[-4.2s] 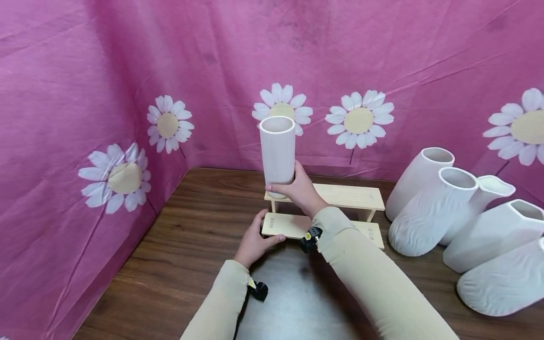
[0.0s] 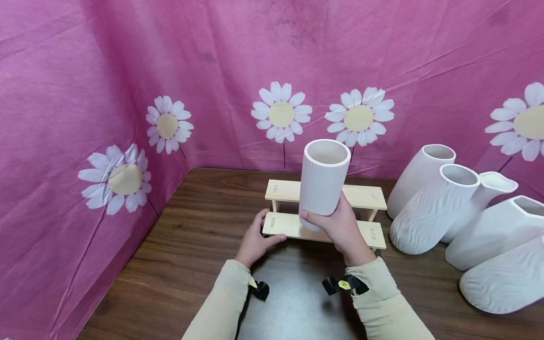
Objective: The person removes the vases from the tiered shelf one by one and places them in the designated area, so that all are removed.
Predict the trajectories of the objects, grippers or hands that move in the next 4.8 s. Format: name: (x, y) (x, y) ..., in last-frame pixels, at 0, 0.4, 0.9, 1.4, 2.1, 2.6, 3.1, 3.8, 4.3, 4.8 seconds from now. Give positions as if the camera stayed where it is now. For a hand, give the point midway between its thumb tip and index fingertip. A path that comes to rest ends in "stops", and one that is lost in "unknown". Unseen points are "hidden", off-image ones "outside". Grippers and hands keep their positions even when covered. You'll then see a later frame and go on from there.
white ribbed cylindrical vase: (321, 185) (331, 193) (345, 202) (357, 208) (374, 216) (390, 224) (405, 231) (421, 244) (427, 246) (436, 247)
right hand: (319, 199) (328, 206) (342, 215) (355, 221) (369, 228) (383, 235) (397, 244) (411, 257) (415, 256) (421, 255)

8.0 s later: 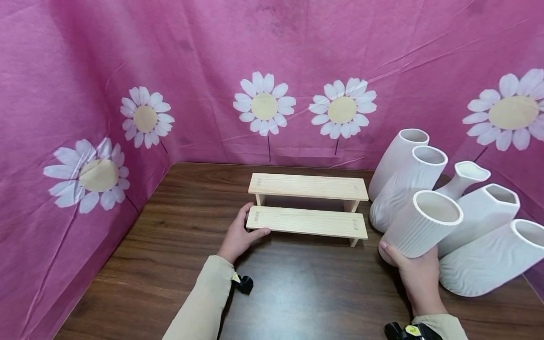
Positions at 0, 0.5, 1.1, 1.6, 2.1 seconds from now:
white ribbed cylindrical vase: (419, 229) (417, 223) (415, 219) (415, 218) hidden

